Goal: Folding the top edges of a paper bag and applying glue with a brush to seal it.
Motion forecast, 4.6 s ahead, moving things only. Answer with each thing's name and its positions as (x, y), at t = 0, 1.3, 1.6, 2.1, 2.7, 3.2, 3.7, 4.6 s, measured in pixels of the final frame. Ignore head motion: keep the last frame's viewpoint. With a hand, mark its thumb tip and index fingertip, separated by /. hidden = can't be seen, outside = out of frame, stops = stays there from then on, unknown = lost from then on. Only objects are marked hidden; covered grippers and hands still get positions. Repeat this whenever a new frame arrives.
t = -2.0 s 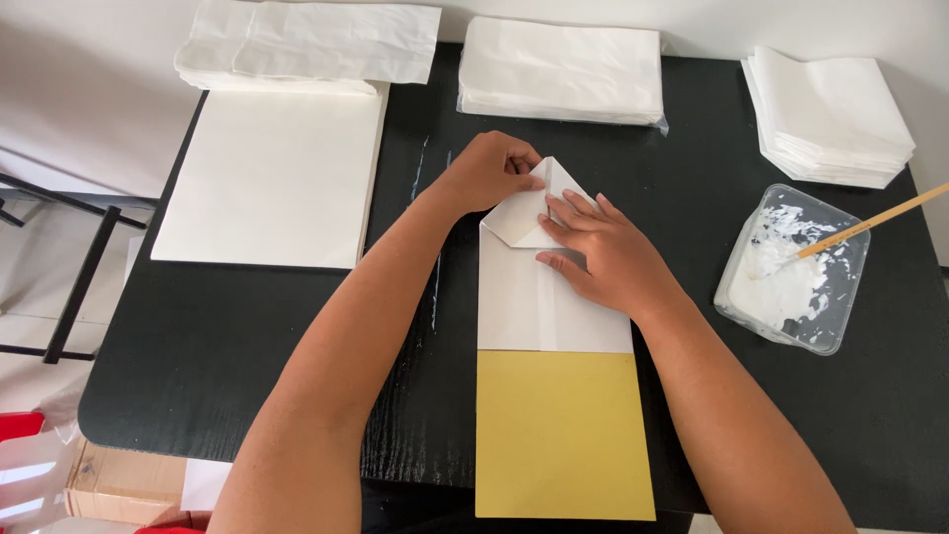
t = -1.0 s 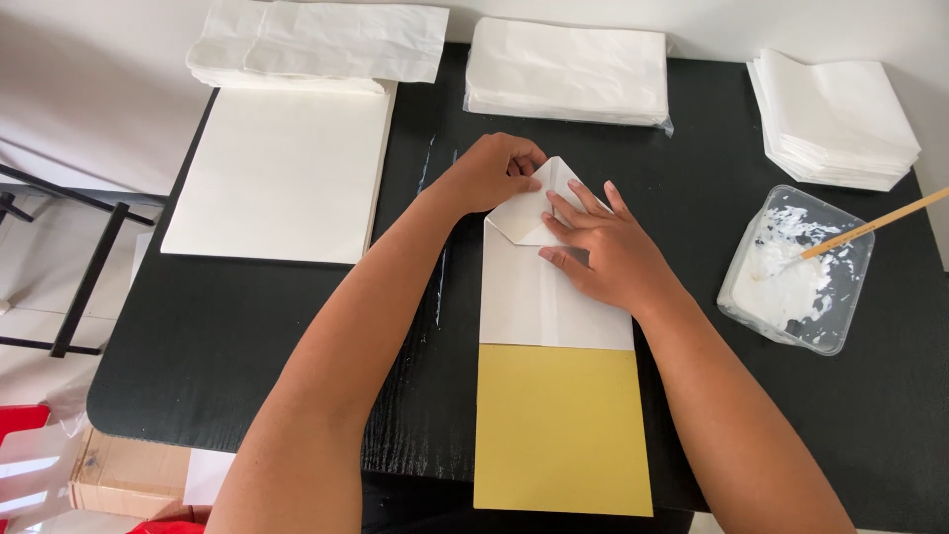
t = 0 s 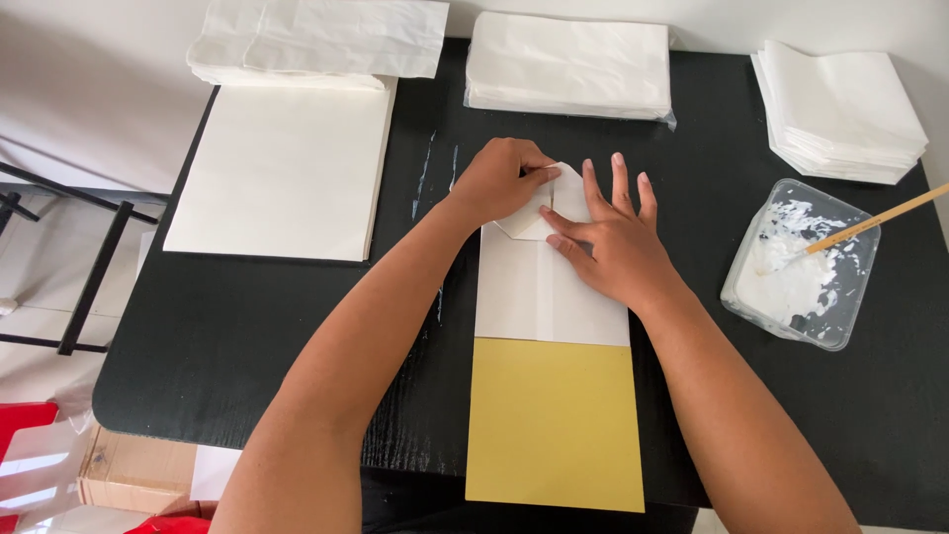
left hand: (550, 174)/(558, 169) (551, 172)/(562, 168) (547, 171)/(557, 165) (553, 178)/(565, 172) (551, 219)/(564, 202) (545, 231)/(558, 213) (540, 191)/(543, 161) (537, 180)/(546, 165)
right hand: (547, 238)/(544, 220) (550, 244)/(540, 222) (547, 249)/(541, 225) (547, 247)/(545, 224) (552, 248)/(555, 231) (566, 242)/(588, 196) (550, 236)/(568, 195) (534, 247)/(541, 215)

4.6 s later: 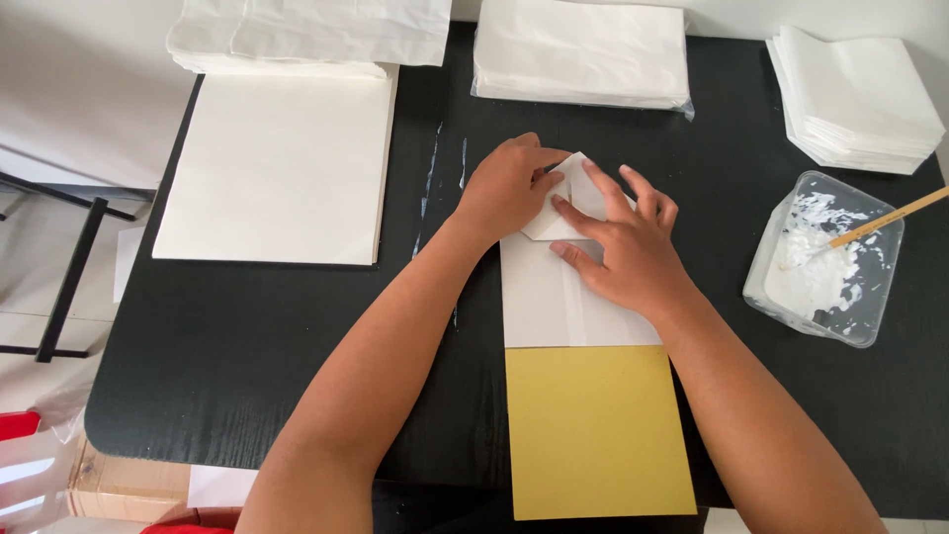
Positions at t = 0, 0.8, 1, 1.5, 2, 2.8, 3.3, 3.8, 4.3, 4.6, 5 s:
left hand: (555, 175)/(564, 158) (559, 230)/(572, 195) (555, 226)/(566, 202) (555, 229)/(566, 215) (564, 234)/(567, 212) (564, 233)/(546, 183) (576, 251)/(571, 202) (575, 241)/(570, 189) (586, 234)/(573, 182) (557, 231)/(562, 216) (575, 234)/(572, 197)
right hand: (554, 245)/(559, 212) (559, 246)/(568, 220) (577, 238)/(575, 214) (578, 244)/(577, 214) (576, 245)/(583, 198) (585, 239)/(582, 208) (603, 231)/(582, 204) (602, 231)/(583, 204) (609, 227)/(595, 200) stops

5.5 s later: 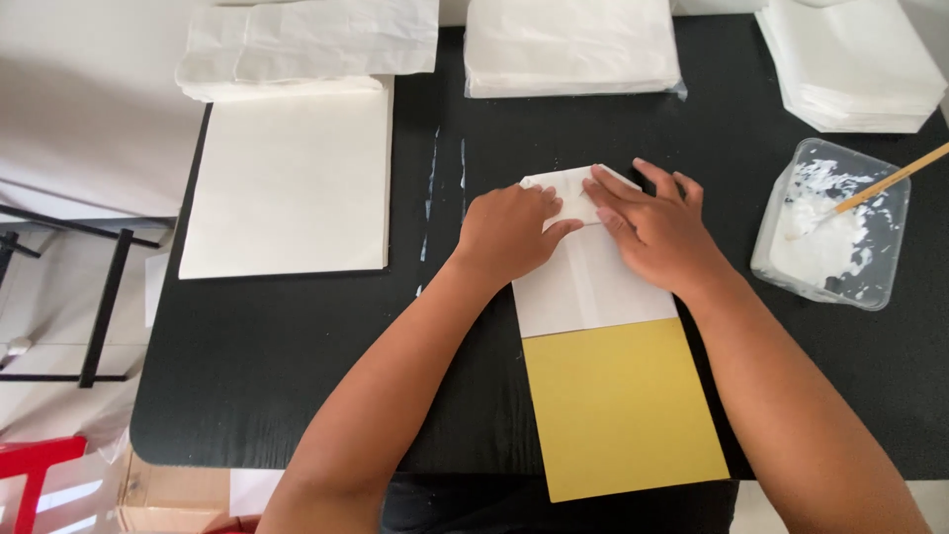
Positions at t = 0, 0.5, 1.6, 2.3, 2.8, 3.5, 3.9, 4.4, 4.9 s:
white paper bag with yellow card insert: (601, 317) (597, 317) (596, 316) (595, 319) (593, 328) (593, 318) (593, 317) (567, 318) (551, 336)
wooden glue brush: (875, 188) (875, 188) (875, 188) (875, 188) (947, 176) outside outside outside outside
left hand: (571, 228)/(556, 203) (564, 225)/(576, 217) (561, 217)/(566, 196) (583, 225)/(561, 198) (590, 254)/(586, 196) (588, 245)/(582, 187) (588, 245)/(581, 185) (579, 249)/(586, 194) (579, 272)/(596, 234)
right hand: (606, 209)/(586, 185) (607, 204)/(601, 177) (587, 216)/(589, 182) (906, 142)/(865, 164) outside/(946, 155) outside outside outside outside

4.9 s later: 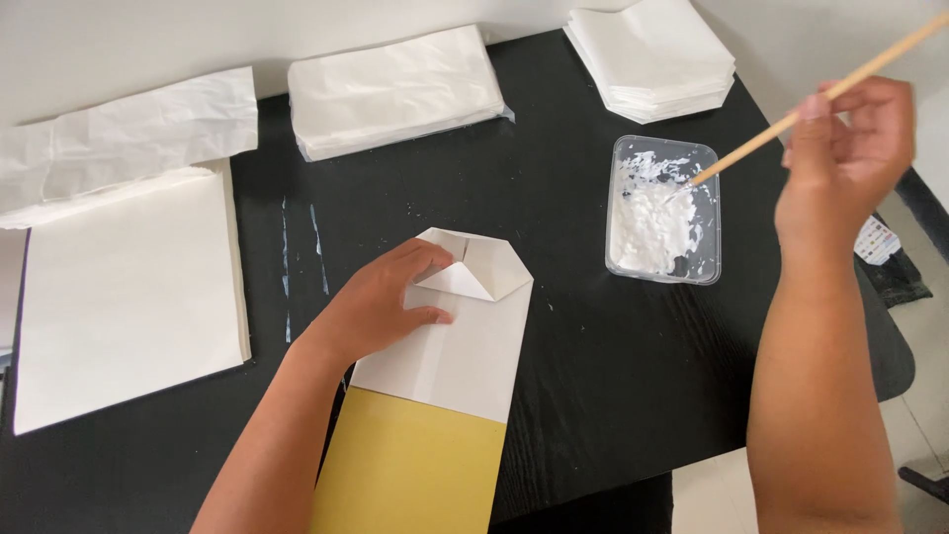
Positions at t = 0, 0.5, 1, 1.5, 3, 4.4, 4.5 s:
white paper bag with yellow card insert: (432, 389) (432, 392) (407, 416) (410, 426) (405, 408) stops
wooden glue brush: (808, 108) (773, 139) (734, 154) (651, 168) (426, 207) (433, 224) (427, 225)
left hand: (445, 317)/(454, 274) (478, 309)/(460, 248) (515, 434)/(507, 359) (530, 399)/(509, 328) (518, 417)/(490, 366) (516, 420)/(484, 372) (516, 419)/(484, 373)
right hand: (806, 97)/(824, 105) (833, 99)/(836, 110) (826, 111)/(813, 125) (752, 121)/(745, 122) (527, 216)/(538, 206) (538, 225)/(546, 217) (537, 222)/(545, 216)

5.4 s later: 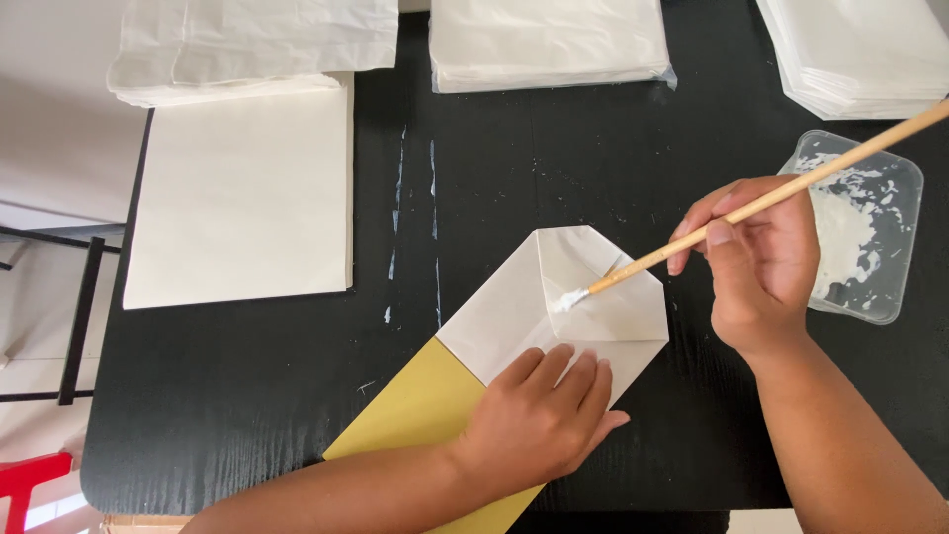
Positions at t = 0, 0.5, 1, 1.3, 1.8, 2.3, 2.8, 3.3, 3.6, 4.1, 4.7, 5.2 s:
white paper bag with yellow card insert: (498, 380) (503, 397) (503, 390) (525, 358) (579, 360) stops
wooden glue brush: (752, 208) (760, 210) (761, 210) (784, 188) (778, 181) (758, 213) (752, 232) (753, 245) (759, 253) (764, 241) (772, 228) (764, 214)
left hand: (623, 406)/(589, 380) (547, 336)/(559, 273) (550, 300)/(569, 266) (566, 263)/(564, 224) (573, 268)/(569, 236) (578, 287)/(586, 257) (584, 293)/(595, 246) (582, 291)/(595, 258) (583, 293)/(593, 255) (580, 295)/(593, 257) (573, 303)/(561, 216) (583, 312)/(602, 244)
right hand: (715, 221)/(724, 212) (741, 209)/(749, 203) (779, 192)/(792, 185) (847, 168)/(861, 154) (832, 163)/(851, 155) (783, 195)/(801, 188) (737, 229)/(757, 219) (738, 246)/(761, 234) (764, 246)/(789, 232) (778, 229)/(800, 214) (792, 205)/(813, 198) (775, 194)/(796, 187)

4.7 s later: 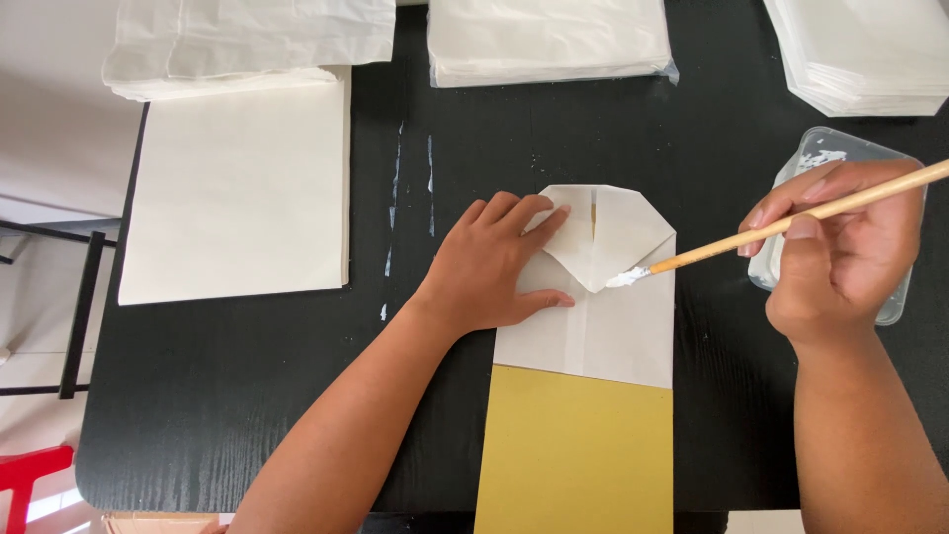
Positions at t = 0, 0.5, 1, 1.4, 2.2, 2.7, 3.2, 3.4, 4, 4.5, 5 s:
wooden glue brush: (777, 227) (769, 212) (780, 186) (785, 187) (797, 187) (805, 182) (802, 172) (798, 166) (804, 169) (806, 184) (773, 212)
left hand: (573, 302)/(561, 213) (583, 311)/(603, 243) (583, 311)/(604, 243) (584, 311)/(595, 282) (584, 312)/(592, 279) (585, 311)/(587, 275) (583, 311)/(584, 273) (584, 311)/(584, 272) (582, 311)/(584, 272) (583, 311)/(584, 270) (584, 312)/(586, 255)
right hand: (798, 203)/(819, 196) (781, 192)/(802, 185) (768, 181)/(784, 173) (791, 173)/(806, 161) (793, 179)/(809, 167) (805, 167)/(822, 162) (796, 148)/(819, 156) (774, 154)/(800, 164) (786, 157)/(811, 160) (826, 152)/(851, 157) (748, 207)/(773, 200)

